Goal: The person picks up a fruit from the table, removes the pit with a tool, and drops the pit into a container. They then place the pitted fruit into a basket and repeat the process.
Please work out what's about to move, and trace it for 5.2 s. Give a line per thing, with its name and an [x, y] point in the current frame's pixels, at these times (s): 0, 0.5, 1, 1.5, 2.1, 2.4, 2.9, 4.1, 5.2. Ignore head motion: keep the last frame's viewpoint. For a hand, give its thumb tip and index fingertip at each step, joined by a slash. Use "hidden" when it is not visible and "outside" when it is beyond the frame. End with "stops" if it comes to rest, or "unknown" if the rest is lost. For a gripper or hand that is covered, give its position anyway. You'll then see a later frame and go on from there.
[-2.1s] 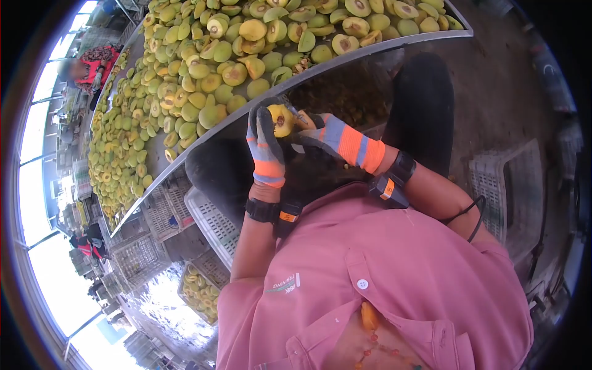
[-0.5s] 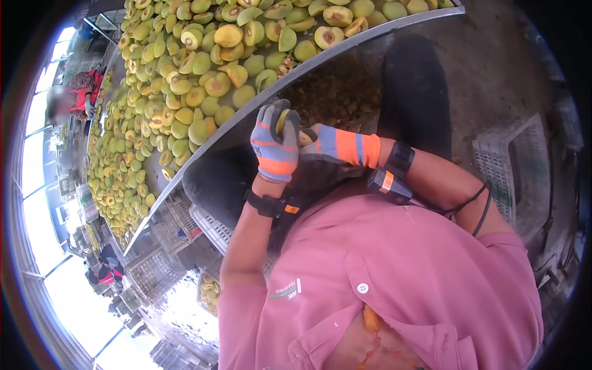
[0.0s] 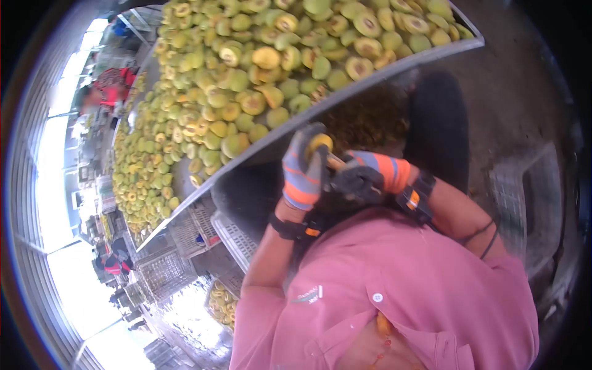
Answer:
wooden-handled pitting tool: [336, 162] [345, 183] [346, 180] [345, 135] [335, 140] [342, 134] [341, 120] [332, 150] [341, 120]
yellow fruit half: [320, 144] [305, 153] [292, 162] [279, 170] hidden hidden hidden hidden hidden
orange-fleshed fruit half: [272, 96] [272, 96] [272, 96] [272, 96] [272, 96] [272, 93] [319, 133] hidden [311, 145]
left hand: [321, 149]/[321, 131] [329, 181]/[337, 157] [343, 160]/[347, 163] [270, 164]/[270, 154] [245, 126]/[232, 120] [282, 98]/[264, 84] [313, 150]/[301, 115] [313, 131]/[317, 130] [303, 131]/[313, 127]
right hand: [336, 178]/[333, 184] [338, 208]/[330, 202] [345, 201]/[337, 203] [339, 152]/[334, 161] [327, 153]/[332, 155] [332, 144]/[335, 145] [336, 129]/[335, 141] [328, 166]/[331, 164] [336, 134]/[330, 120]

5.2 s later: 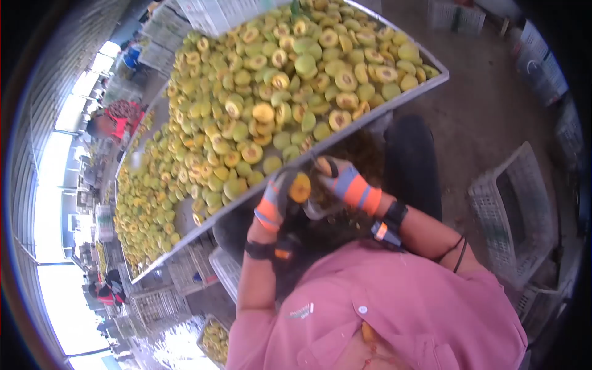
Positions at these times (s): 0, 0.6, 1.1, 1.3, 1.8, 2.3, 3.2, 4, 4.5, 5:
wooden-handled pitting tool: [323, 166] [317, 184] [315, 190] [318, 189] [324, 194] [319, 192] [317, 189] [310, 183] [315, 183] [317, 185]
large yellow-green fruit half: [235, 188] [235, 188] [235, 188] [235, 188] [235, 188] [235, 188] [215, 195] [262, 186] [293, 184] [296, 186]
left hand: [291, 175]/[300, 172] [291, 180]/[298, 165] [298, 187]/[302, 170] [298, 183]/[306, 170] [311, 179]/[310, 171] [311, 181]/[307, 172] [223, 193]/[208, 183] [258, 188]/[265, 175] [308, 187]/[290, 172] [300, 185]/[297, 170]
right hand: [319, 177]/[314, 166] [311, 201]/[320, 208] [310, 207]/[314, 211] [314, 203]/[319, 204] [315, 205]/[319, 205] [311, 202]/[315, 203] [312, 201]/[315, 202] [305, 198]/[302, 194] [314, 197]/[314, 198] [312, 198]/[311, 199]

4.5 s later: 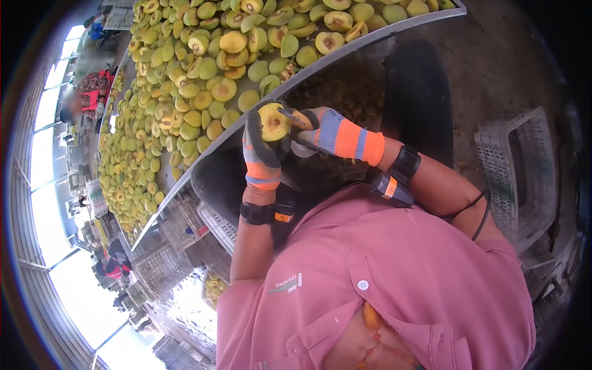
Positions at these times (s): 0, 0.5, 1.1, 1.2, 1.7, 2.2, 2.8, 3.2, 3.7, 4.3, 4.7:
wooden-handled pitting tool: [300, 119] [302, 121] [302, 122] [301, 122] [297, 128] [300, 128] [303, 131] [303, 131] [303, 131] [304, 148] [311, 145]
large yellow-green fruit half: [273, 122] [275, 124] [276, 119] [276, 119] [275, 121] [276, 121] [289, 128] [285, 123] [292, 119] [286, 134] [299, 129]
left hand: [290, 125]/[266, 108] [279, 124]/[274, 106] [275, 121]/[274, 101] [273, 120]/[274, 100] [269, 116]/[273, 104] [283, 119]/[278, 106] [286, 114]/[292, 110] [290, 118]/[290, 107] [292, 115]/[291, 107] [288, 129]/[293, 116] [296, 128]/[299, 114]
right hand: [298, 138]/[299, 138] [297, 138]/[296, 139] [295, 142]/[297, 140] [295, 141]/[297, 140] [292, 146]/[300, 145] [296, 147]/[298, 151] [302, 149]/[310, 149] [300, 146]/[305, 144] [301, 152]/[305, 150] [313, 153]/[307, 162] [311, 164]/[317, 168]

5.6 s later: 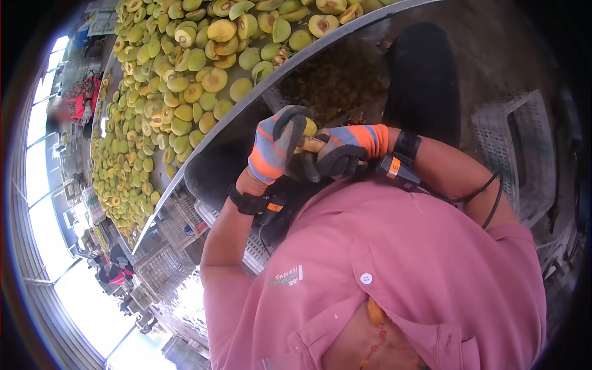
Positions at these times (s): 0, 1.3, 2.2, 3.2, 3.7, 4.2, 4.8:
wooden-handled pitting tool: [313, 144] [306, 106] [296, 106] [302, 125] [304, 130] [313, 104] [307, 109]
yellow fruit half: [215, 80] [215, 80] [273, 109] [286, 109] [292, 110] [233, 152] hidden
left hand: [303, 119]/[309, 116] [190, 112]/[184, 108] [275, 101]/[253, 87] [283, 105]/[289, 100] [269, 97]/[292, 96] [232, 144]/[220, 136] [229, 97]/[212, 93]
right hand: [307, 151]/[305, 166] [298, 122]/[307, 129] [291, 124]/[290, 121] [313, 150]/[314, 152] [314, 150]/[310, 160] [305, 124]/[310, 126] [299, 124]/[304, 123]

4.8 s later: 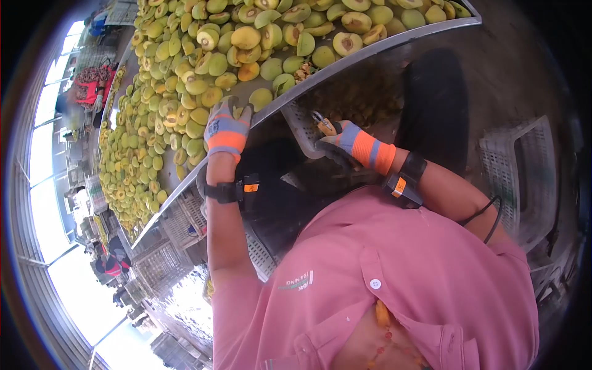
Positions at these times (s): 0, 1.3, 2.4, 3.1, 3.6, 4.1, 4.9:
wooden-handled pitting tool: [326, 127] [328, 106] [322, 127] [321, 132] [324, 139] [325, 151] [330, 129]
green-skinned fruit half: [261, 98] [308, 129] [306, 123] [309, 124] [313, 127] [318, 134] [299, 134]
left hand: [249, 107]/[231, 101] [309, 122]/[298, 103] [295, 112]/[299, 106] [299, 120]/[304, 110] [305, 118]/[309, 114] [317, 131]/[324, 122] [298, 121]/[301, 113]
right hand: [317, 141]/[321, 140] [317, 123]/[315, 111] [318, 143]/[319, 144] [322, 145]/[325, 144] [319, 157]/[322, 153] [334, 165]/[327, 171] [326, 139]/[322, 150]

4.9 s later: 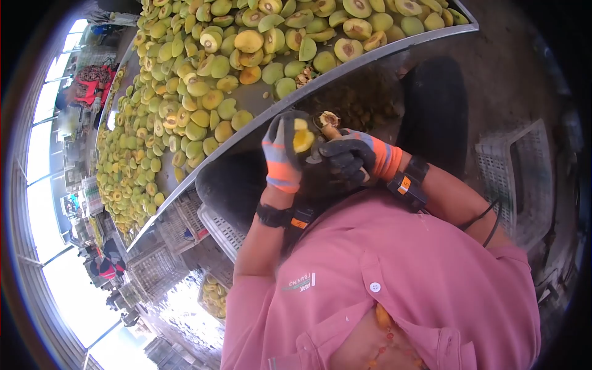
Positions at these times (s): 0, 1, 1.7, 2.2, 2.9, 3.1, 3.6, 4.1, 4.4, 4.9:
wooden-handled pitting tool: [331, 132] [333, 122] [319, 130] [319, 130] [321, 137] [325, 130] stops
orange-fleshed fruit half: [250, 75] [251, 76] [279, 130] [297, 137] hidden hidden hidden hidden hidden hidden
pale orange fruit half: [248, 41] [248, 41] [248, 41] [248, 41] [248, 41] [248, 41] [254, 42] [229, 100] [178, 158] hidden
left hand: [300, 124]/[303, 115] [260, 84]/[247, 72] [276, 144]/[270, 118] [298, 142]/[288, 120] [212, 180]/[206, 175] [244, 81]/[237, 64] [264, 50]/[245, 29] [223, 100]/[229, 96] [184, 159]/[165, 153] [258, 92]/[239, 80]
right hand: [327, 142]/[323, 152] [320, 137]/[330, 149] [307, 147]/[302, 144] [310, 145]/[306, 149] [312, 152]/[312, 154] [317, 143]/[315, 146] [320, 141]/[319, 144] [316, 145]/[316, 146] [316, 147]/[314, 147] [318, 143]/[319, 145]

